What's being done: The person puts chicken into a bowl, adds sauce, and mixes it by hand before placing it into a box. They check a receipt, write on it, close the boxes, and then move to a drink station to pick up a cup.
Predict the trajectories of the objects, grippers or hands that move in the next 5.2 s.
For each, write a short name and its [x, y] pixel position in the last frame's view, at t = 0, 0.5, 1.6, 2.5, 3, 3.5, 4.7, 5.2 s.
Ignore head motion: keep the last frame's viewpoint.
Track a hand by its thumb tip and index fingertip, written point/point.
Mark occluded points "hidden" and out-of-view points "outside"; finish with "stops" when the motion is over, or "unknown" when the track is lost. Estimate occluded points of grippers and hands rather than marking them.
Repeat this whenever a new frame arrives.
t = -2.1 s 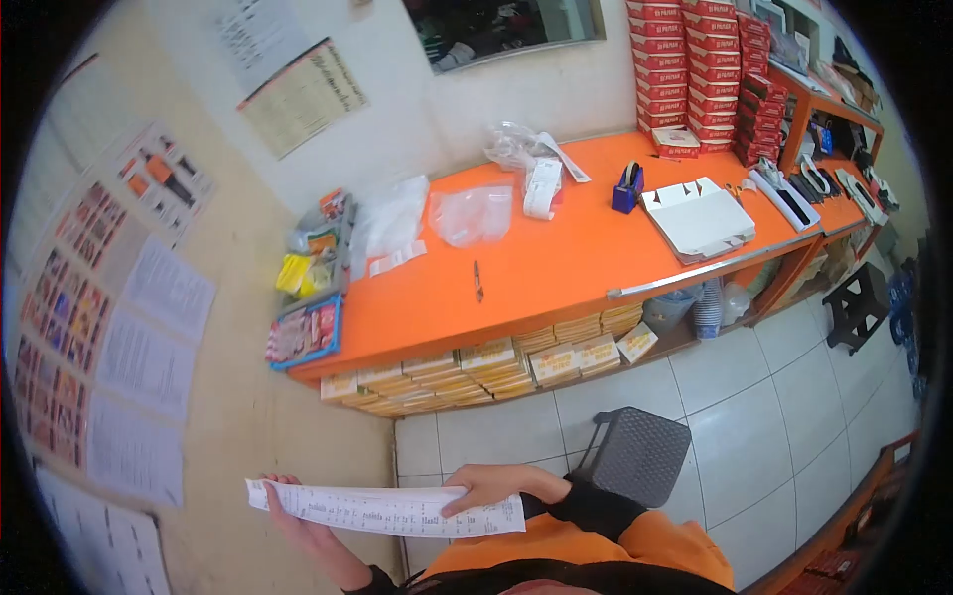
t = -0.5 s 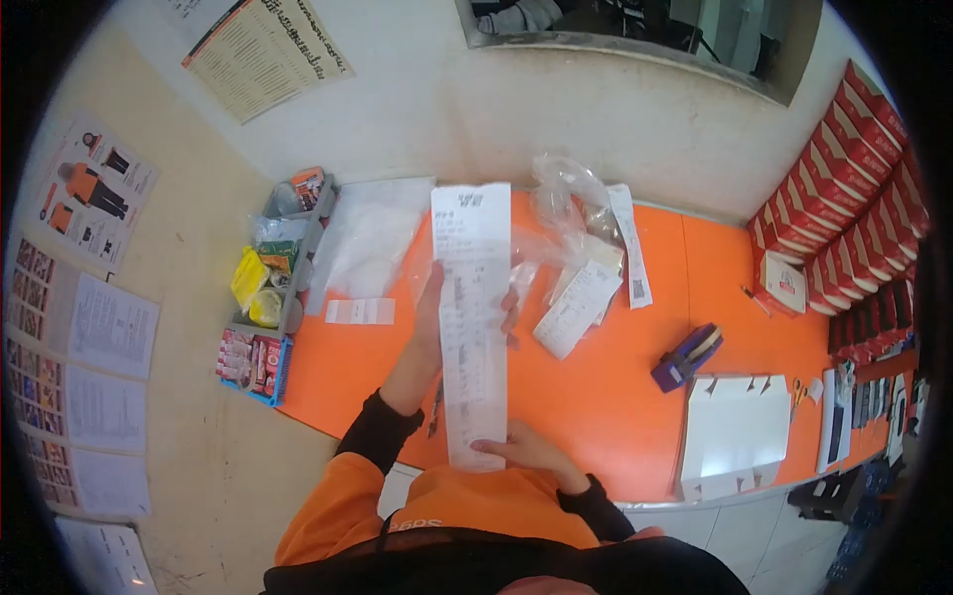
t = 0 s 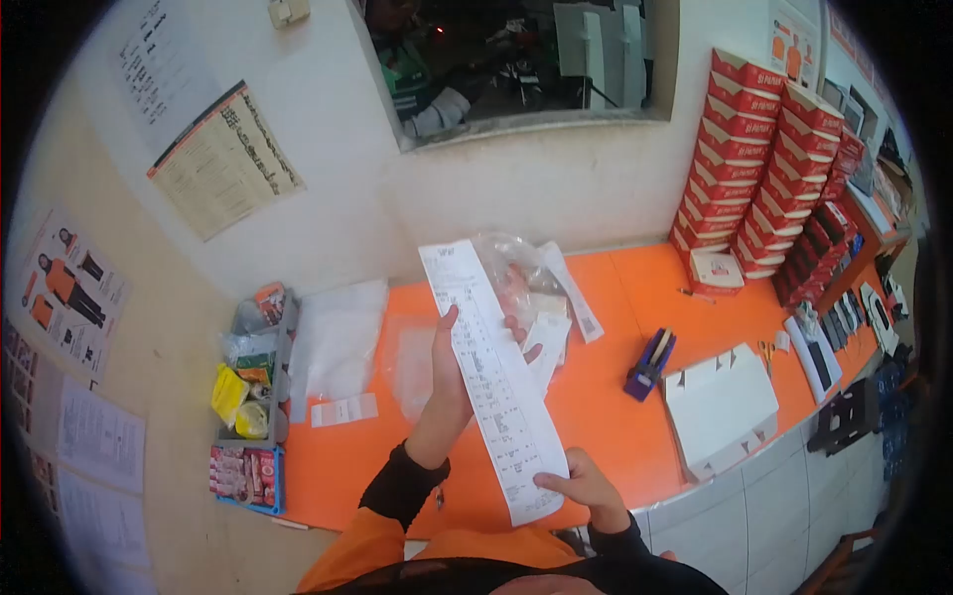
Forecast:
long paper receipt: [494, 384] [421, 408] hidden hidden hidden hidden hidden hidden
left hand: [448, 306]/[495, 301] [390, 375]/[458, 365] unknown
right hand: [532, 481]/[518, 470] [472, 534]/[469, 523] unknown

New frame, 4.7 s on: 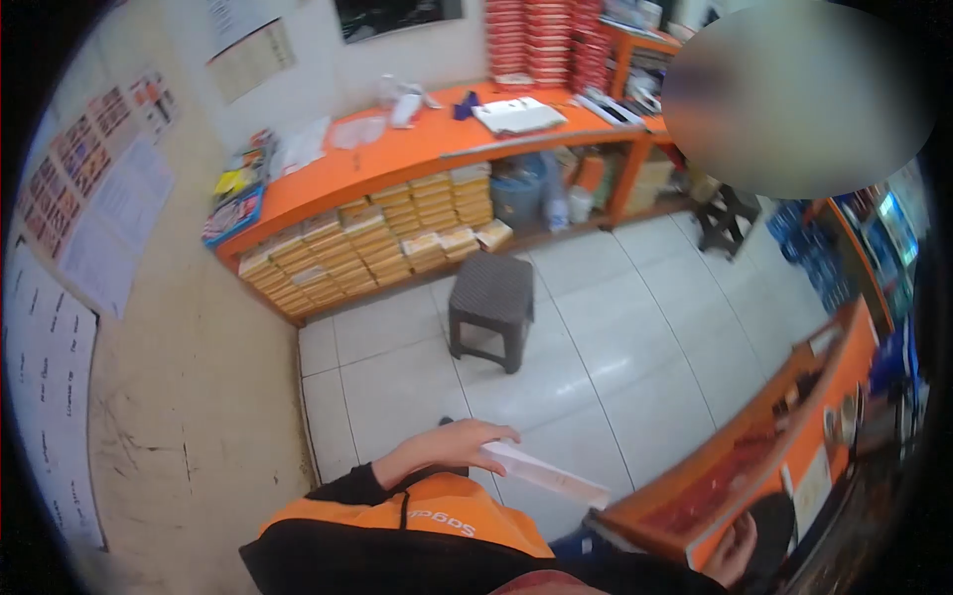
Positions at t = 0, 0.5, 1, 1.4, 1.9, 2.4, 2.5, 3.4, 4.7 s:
long paper receipt: [543, 473] [295, 310] [235, 413] [249, 375] [351, 521] [356, 591] [356, 593] outside outside
pen: hidden [346, 157] [281, 230] [237, 293] [266, 473] [325, 592] [328, 594] [328, 594] [324, 567]
left hand: [497, 473]/[514, 445] [301, 328]/[304, 325] [257, 366]/[217, 379] [260, 366]/[239, 385] [347, 517]/[346, 541] [351, 562]/[370, 594] stops
right hand: [724, 529]/[743, 513] [374, 194]/[375, 191] [375, 163]/[366, 162] [244, 296]/[242, 299] [279, 487]/[280, 491] outside/[352, 593] outside/[355, 594] outside/[346, 593] [344, 572]/[336, 570]

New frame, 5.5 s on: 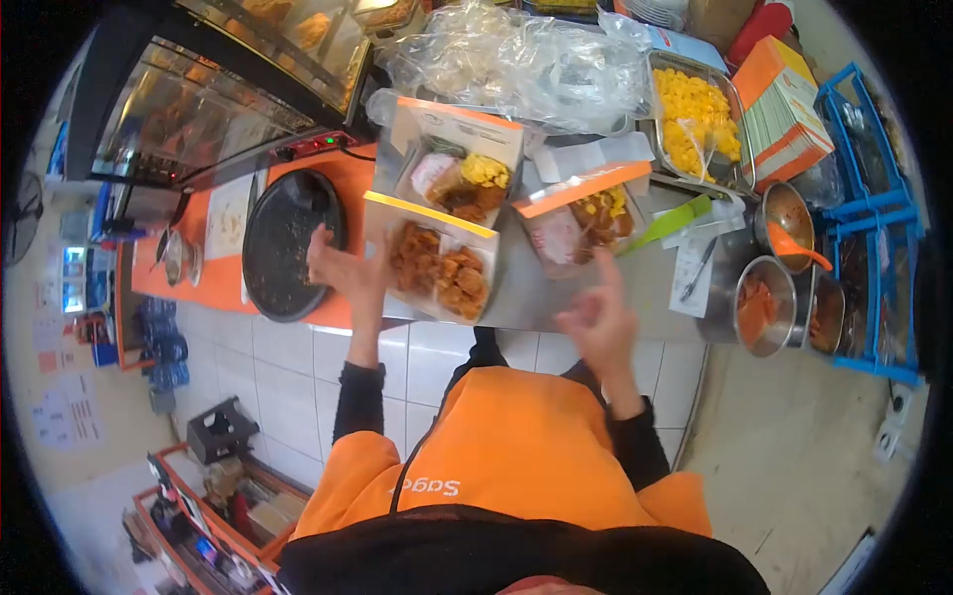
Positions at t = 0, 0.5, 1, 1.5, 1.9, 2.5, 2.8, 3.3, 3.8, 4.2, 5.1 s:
orange Mang Katsu box: [581, 220] [581, 220] [581, 220] [582, 218] [594, 232] [588, 234] [592, 234] [592, 234] [592, 234] [592, 234] [601, 226]
orange Mang Katsu box: [457, 171] [457, 171] [457, 171] [457, 171] [457, 171] [457, 171] [457, 171] [441, 183] [441, 174] [416, 204] hidden
left hand: [373, 234]/[347, 230] [376, 265]/[374, 227] [385, 309]/[402, 278] [522, 244]/[505, 216] [543, 247]/[524, 215] [554, 286]/[558, 248] [439, 159]/[407, 123] [394, 179]/[388, 147] [391, 200]/[400, 165] [366, 230]/[368, 193] [556, 259]/[526, 217]
right hand: [585, 294]/[604, 265] [483, 286]/[497, 257] [473, 329]/[482, 302] [644, 185]/[649, 161] [651, 204]/[649, 183] [647, 255]/[656, 240] [534, 201]/[556, 164] [488, 190]/[497, 154] [477, 202]/[494, 185] [461, 221]/[492, 191] [692, 211]/[679, 189]

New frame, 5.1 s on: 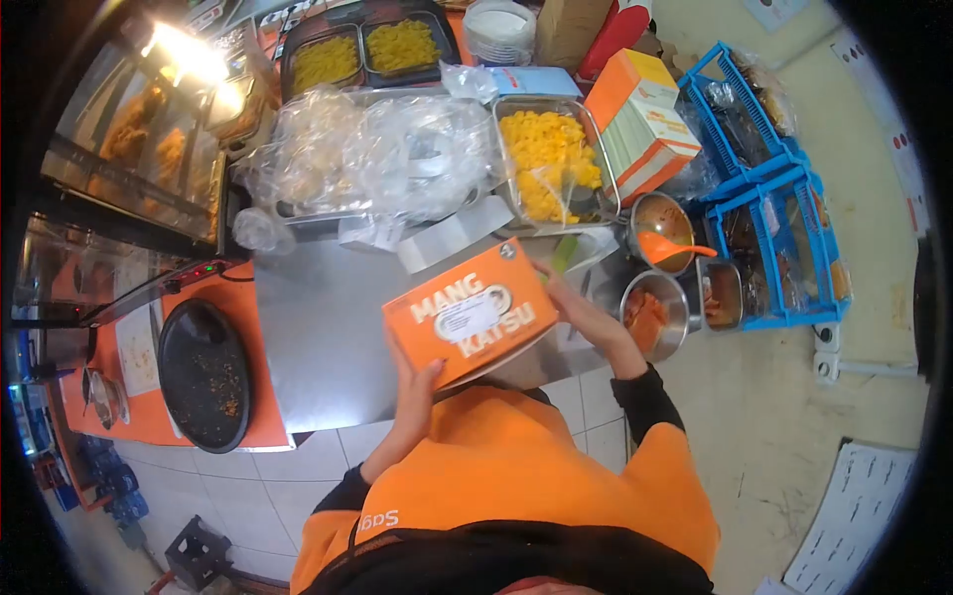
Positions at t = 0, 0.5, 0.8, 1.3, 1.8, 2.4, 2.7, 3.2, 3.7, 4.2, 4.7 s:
long paper receipt: [588, 260] [628, 205] [496, 231] [466, 444] outside outside outside outside hidden hidden hidden
orange Mang Katsu box: [471, 312] [461, 322] [468, 323] [427, 367] outside outside outside outside hidden hidden hidden
left hand: [436, 365]/[400, 326] [383, 356]/[385, 330] [400, 339]/[416, 327] [381, 445]/[365, 411] outside outside outside outside outside outside/[363, 592] [180, 551]/[180, 549]
right hand: [550, 289]/[537, 261] [650, 214]/[643, 210] [505, 293]/[505, 270] [416, 374]/[398, 359] outside outside outside outside outside [271, 535]/[271, 530] [223, 456]/[228, 455]

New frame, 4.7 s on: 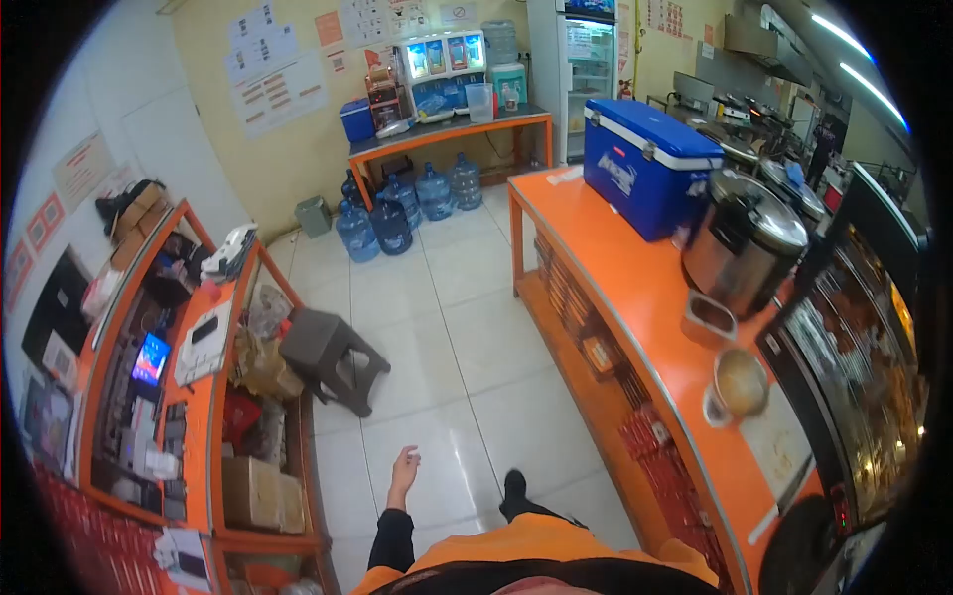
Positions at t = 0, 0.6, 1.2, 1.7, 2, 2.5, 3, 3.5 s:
small clear cup: hidden [509, 102] [509, 102] [509, 102] [509, 101] [508, 85] [509, 70] [408, 115]
left hand: [416, 460]/[414, 452] [405, 339]/[401, 346] [426, 208]/[427, 211] [440, 175]/[439, 177] [454, 166]/[452, 169] [475, 163]/[474, 166] [471, 167]/[470, 172] [451, 192]/[449, 197]
right hand: [605, 540]/[604, 543] [473, 267]/[474, 268] [486, 111]/[486, 110] [505, 83]/[505, 82] [509, 99]/[510, 98] [510, 86]/[509, 84] [501, 76]/[497, 79] [403, 106]/[399, 113]

